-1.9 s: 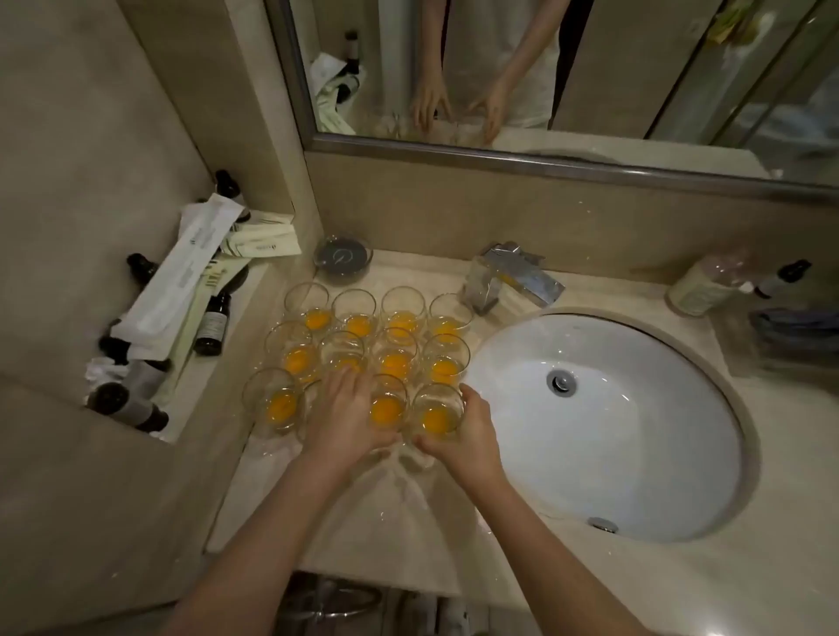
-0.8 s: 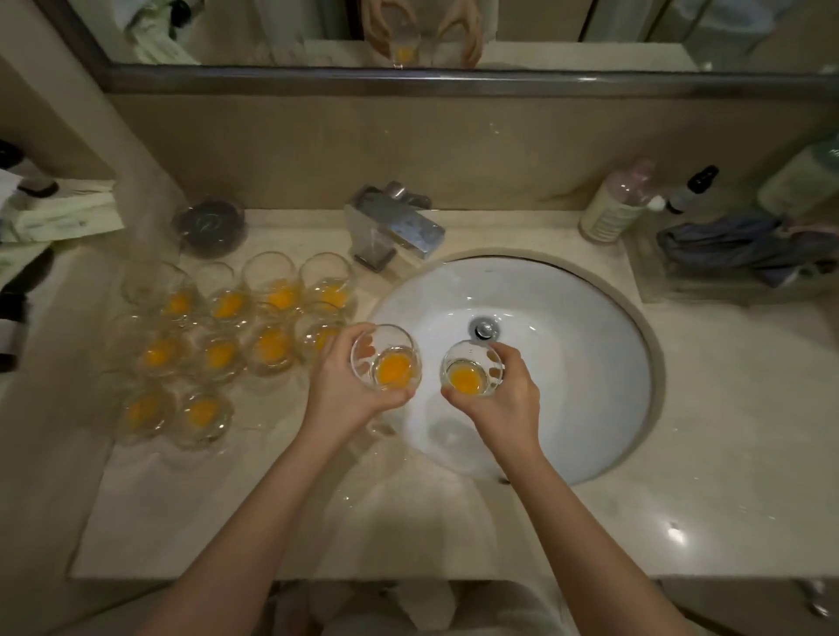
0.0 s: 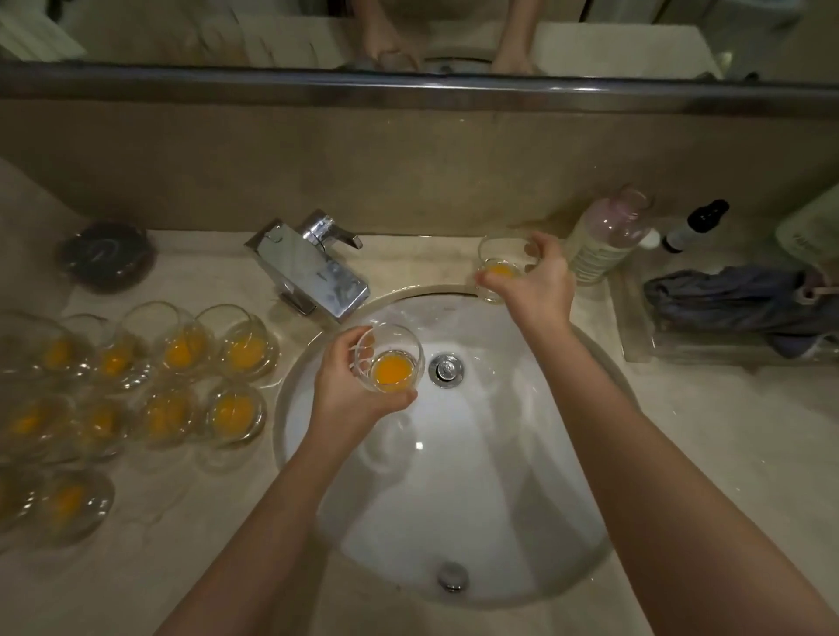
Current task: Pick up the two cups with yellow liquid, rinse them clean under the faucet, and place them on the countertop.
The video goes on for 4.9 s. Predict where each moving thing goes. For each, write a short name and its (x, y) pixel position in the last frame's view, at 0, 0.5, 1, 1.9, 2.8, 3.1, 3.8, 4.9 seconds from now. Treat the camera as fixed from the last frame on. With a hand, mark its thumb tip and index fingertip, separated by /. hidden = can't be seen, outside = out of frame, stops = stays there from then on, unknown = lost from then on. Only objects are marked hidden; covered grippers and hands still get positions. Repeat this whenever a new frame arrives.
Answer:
clear glass cup: (388, 361) (379, 358) (373, 351) (364, 339) (377, 334) (380, 342) (373, 338) (381, 347)
clear glass cup: (505, 266) (442, 243) stops
left hand: (420, 397)/(379, 332) (410, 392)/(369, 334) (402, 385)/(359, 329) (390, 365)/(351, 315) (385, 356)/(363, 313) (383, 325)/(393, 328) (381, 324)/(390, 318) (380, 331)/(386, 326)
right hand: (476, 272)/(525, 235) (417, 250)/(463, 208) (392, 221)/(420, 183) (356, 223)/(342, 221) (401, 312)/(393, 318) (398, 310)/(384, 317) (391, 309)/(383, 317) (390, 324)/(385, 325)

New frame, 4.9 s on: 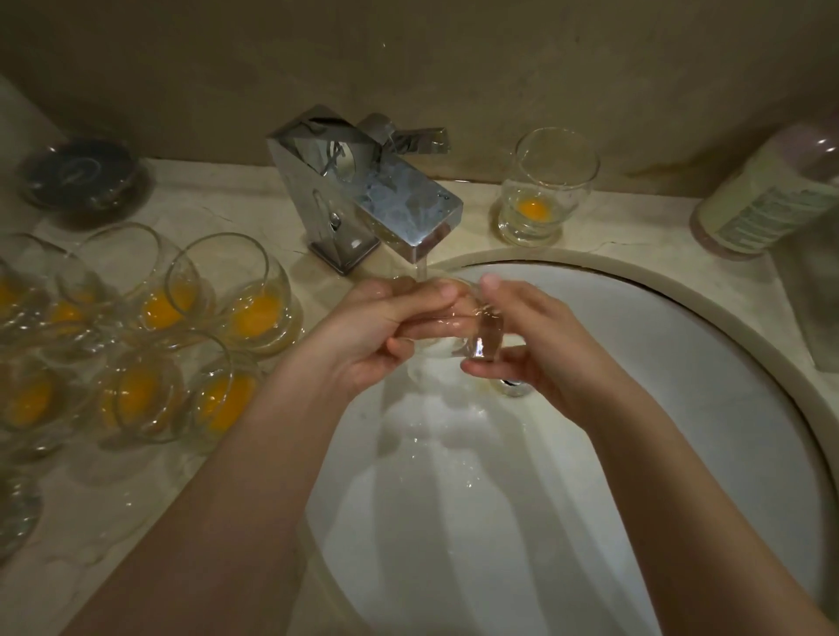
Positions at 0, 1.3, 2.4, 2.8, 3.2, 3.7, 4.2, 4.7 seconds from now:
clear glass cup: (454, 321) (442, 324) (433, 323) (427, 327) (427, 331) (426, 334) (433, 338) (430, 331)
left hand: (460, 292)/(462, 292) (456, 282)/(430, 263) (408, 260)/(413, 262) (410, 268)/(412, 266) (399, 266)/(413, 276) (404, 277)/(426, 285) (423, 281)/(419, 280) (432, 278)/(418, 277)
right hand: (473, 285)/(458, 292) (468, 286)/(459, 259) (447, 274)/(438, 245) (437, 284)/(437, 242) (453, 280)/(439, 246) (448, 283)/(437, 248) (451, 278)/(445, 240) (440, 284)/(435, 233)

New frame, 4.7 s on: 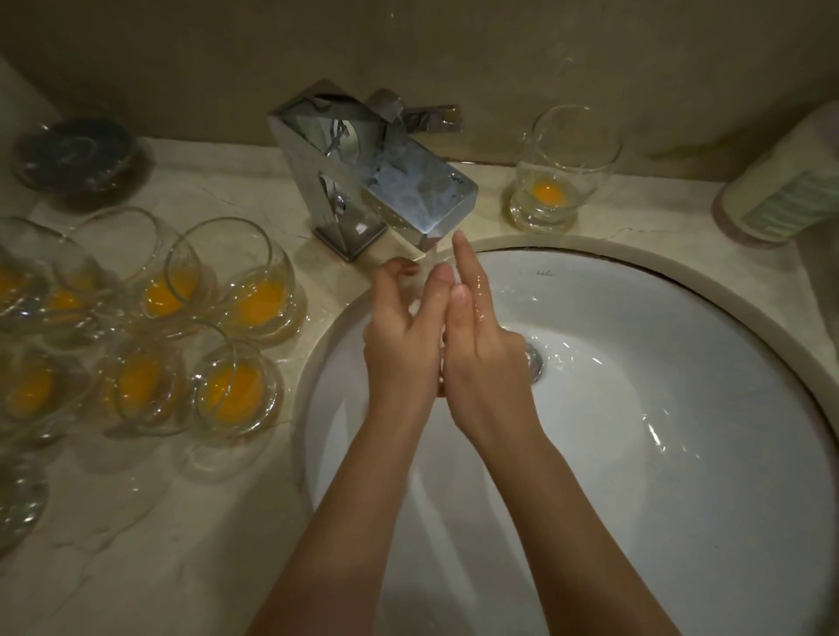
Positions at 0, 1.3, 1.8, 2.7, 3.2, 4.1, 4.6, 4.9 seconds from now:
clear glass cup: (439, 321) (431, 308) (444, 316) (448, 344) (446, 346) (486, 376) (583, 322) (658, 237)
left hand: (442, 266)/(427, 265) (427, 279)/(428, 274) (443, 292)/(442, 290) (469, 354)/(427, 291) (479, 357)/(430, 296) (525, 340)/(501, 355) (674, 321)/(622, 234) (579, 249)/(544, 196)
right hand: (451, 274)/(447, 219) (443, 278)/(440, 224) (462, 274)/(476, 241) (463, 97)/(473, 82) (489, 131)/(486, 113) (520, 326)/(524, 337) (641, 296)/(654, 250) (674, 226)/(771, 187)

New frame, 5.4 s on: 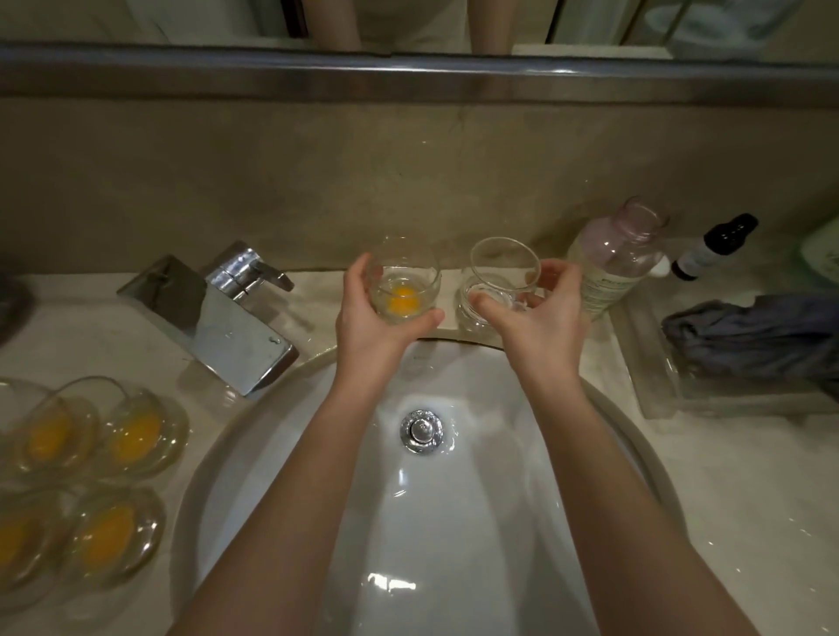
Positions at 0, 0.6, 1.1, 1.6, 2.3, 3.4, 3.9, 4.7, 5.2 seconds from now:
clear glass cup: (404, 279) (366, 363) (312, 422) (307, 418) (293, 406) (331, 418) (330, 418) (313, 417) (320, 423)
left hand: (447, 316)/(376, 254) (411, 399)/(346, 332) (359, 460)/(295, 395) (354, 453)/(291, 389) (335, 442)/(286, 376) (333, 408)/(352, 399) (324, 397)/(345, 390) (304, 411)/(326, 395) (309, 413)/(329, 410)
right hand: (469, 294)/(530, 267) (406, 240)/(408, 217) (274, 272)/(267, 253) (287, 259)/(270, 248) (344, 343)/(330, 331) (348, 375)/(341, 384) (338, 405)/(347, 383) (326, 412)/(331, 380) (336, 417)/(340, 381)

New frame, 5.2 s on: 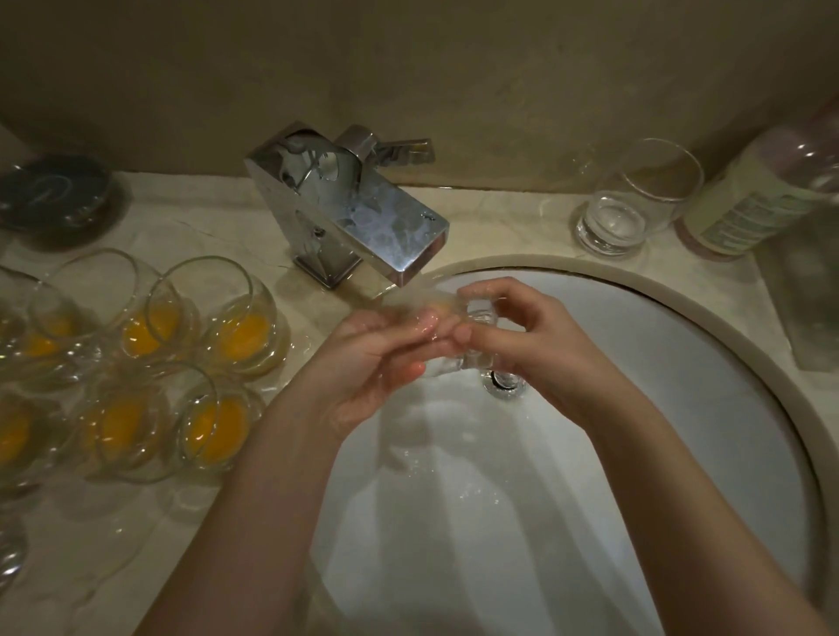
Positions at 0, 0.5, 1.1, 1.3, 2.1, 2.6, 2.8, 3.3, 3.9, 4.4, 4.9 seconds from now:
clear glass cup: (446, 333) (443, 332) (441, 335) (444, 343) (425, 343) (414, 347) (419, 352) (415, 354) (422, 358) (429, 360) (422, 357)
left hand: (438, 319)/(460, 318) (439, 308)/(452, 304) (428, 311)/(445, 305) (436, 316)/(454, 312) (402, 298)/(401, 304) (396, 297)/(399, 293) (427, 307)/(409, 289) (397, 297)/(414, 302) (431, 312)/(426, 300) (426, 309)/(422, 305) (424, 328)/(443, 344)
right hand: (454, 332)/(456, 297) (454, 294)/(446, 305) (438, 346)/(440, 308) (446, 311)/(440, 314) (444, 312)/(434, 294) (421, 323)/(429, 270) (437, 326)/(435, 270) (430, 324)/(431, 272) (436, 329)/(447, 276) (453, 321)/(443, 276) (450, 323)/(449, 272)

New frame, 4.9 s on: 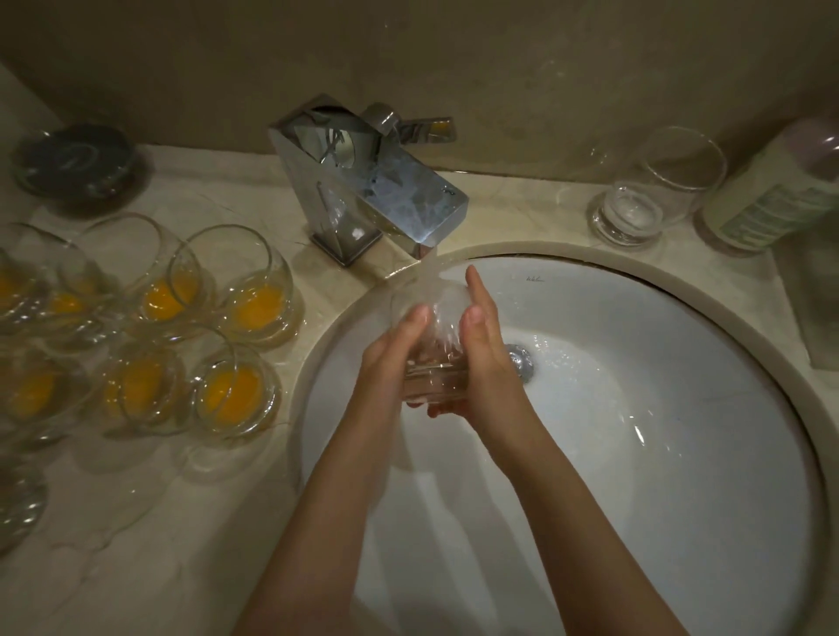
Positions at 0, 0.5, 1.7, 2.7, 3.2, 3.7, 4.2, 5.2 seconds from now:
clear glass cup: (654, 189) (654, 189) (654, 189) (663, 190) (669, 207) outside outside outside
clear glass cup: (434, 336) (420, 342) (488, 389) (543, 271) (535, 263) (692, 328) outside outside
left hand: (437, 306)/(454, 326) (436, 329)/(424, 301) (526, 323)/(499, 368) (604, 308)/(528, 219) (581, 298)/(522, 209) (754, 399)/(686, 261) outside outside
right hand: (463, 302)/(464, 254) (494, 258)/(475, 256) (505, 321)/(501, 364) (619, 201)/(703, 176) (621, 217)/(699, 185) (810, 354)/outside outside outside

